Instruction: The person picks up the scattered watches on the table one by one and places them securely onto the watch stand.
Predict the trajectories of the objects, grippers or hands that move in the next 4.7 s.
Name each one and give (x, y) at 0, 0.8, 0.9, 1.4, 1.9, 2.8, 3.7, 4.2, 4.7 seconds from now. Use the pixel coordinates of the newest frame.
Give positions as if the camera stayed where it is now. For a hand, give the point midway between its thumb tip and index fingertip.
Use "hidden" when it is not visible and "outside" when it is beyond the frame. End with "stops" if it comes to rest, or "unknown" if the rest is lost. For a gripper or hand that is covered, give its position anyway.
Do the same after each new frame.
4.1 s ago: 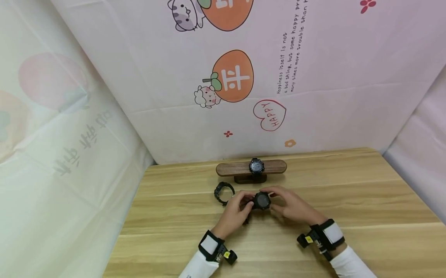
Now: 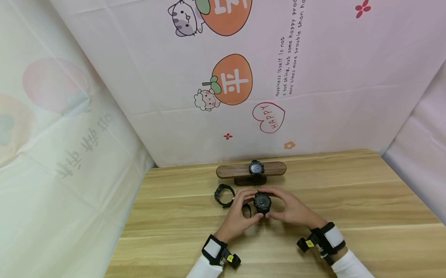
chunky black sports watch: (262, 202) (262, 202) (262, 202) (263, 200) (265, 198) (271, 193) (279, 186) (283, 183) (285, 181)
left hand: (263, 203) (263, 203) (262, 203) (263, 201) (244, 186) (230, 174) stops
right hand: (267, 203) (265, 202) (265, 202) (266, 201) (268, 198) (274, 194) (283, 187) (286, 183) (288, 182)

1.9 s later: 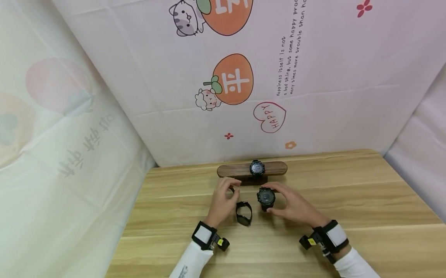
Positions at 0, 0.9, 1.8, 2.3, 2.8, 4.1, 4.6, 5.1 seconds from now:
chunky black sports watch: (266, 198) (272, 193) (280, 186) (284, 183) (286, 181) (290, 172) (288, 171) (285, 170)
left hand: (245, 186) (231, 174) stops
right hand: (269, 198) (275, 194) (284, 186) (287, 183) (289, 182) (294, 172) (292, 171) (289, 169)

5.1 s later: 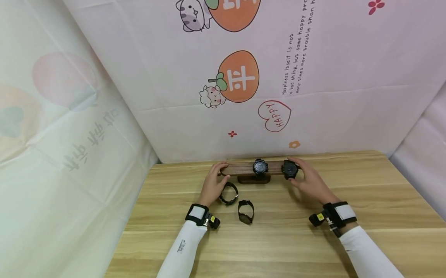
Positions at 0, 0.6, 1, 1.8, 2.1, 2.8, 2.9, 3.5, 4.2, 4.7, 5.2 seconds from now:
chunky black sports watch: (289, 169) (286, 168) (284, 167) (280, 166) (277, 167) stops
right hand: (293, 169) (290, 167) (287, 167) (284, 167) (282, 167) (280, 167) (280, 167) (279, 166) (280, 167) (284, 170) (288, 168)

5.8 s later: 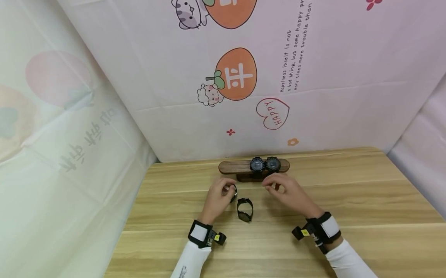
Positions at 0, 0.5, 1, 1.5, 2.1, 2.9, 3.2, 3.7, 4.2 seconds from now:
slim black round-faced watch: (245, 212) (245, 212) (245, 212) (245, 212) (245, 212) (245, 211) (245, 207) (248, 197) (257, 197)
left hand: (240, 185) (246, 189) (247, 191) (249, 195) (249, 195) (249, 194) (247, 193) (247, 192) (251, 195)
right hand: (268, 188) (256, 203) (254, 209) (255, 213) (254, 217) (254, 213) (255, 207) (258, 196) (261, 193)

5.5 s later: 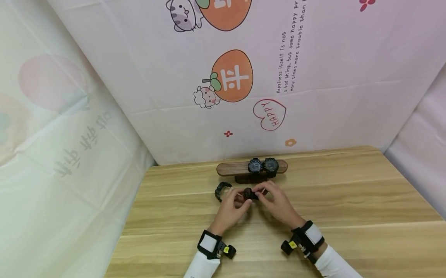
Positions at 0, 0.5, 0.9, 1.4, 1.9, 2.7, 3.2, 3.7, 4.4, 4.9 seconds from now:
slim black round-faced watch: (249, 194) (247, 194) (245, 194) (246, 195) (247, 195) (248, 196) (247, 196) (244, 194) (239, 190) (238, 190)
left hand: (254, 195) (253, 195) (251, 194) (252, 195) (253, 195) (253, 196) (253, 195) (249, 194) (244, 192) (244, 190)
right hand: (259, 192) (257, 196) (257, 196) (255, 195) (255, 195) (256, 196) (256, 196) (258, 194) (270, 184) (285, 170)

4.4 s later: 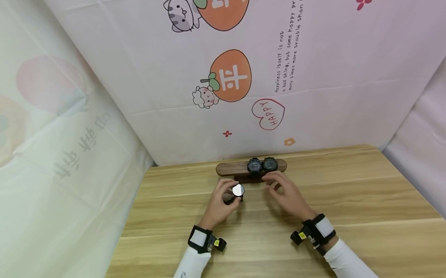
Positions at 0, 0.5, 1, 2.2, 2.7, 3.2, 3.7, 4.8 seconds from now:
slim black round-faced watch: (238, 190) (237, 190) (237, 189) (230, 185) (226, 184) (223, 182) (220, 180) (214, 175)
left hand: (243, 191) (243, 190) (242, 189) (235, 186) (231, 185) (228, 182) (225, 180) (219, 176)
right hand: (269, 183) (284, 170) stops

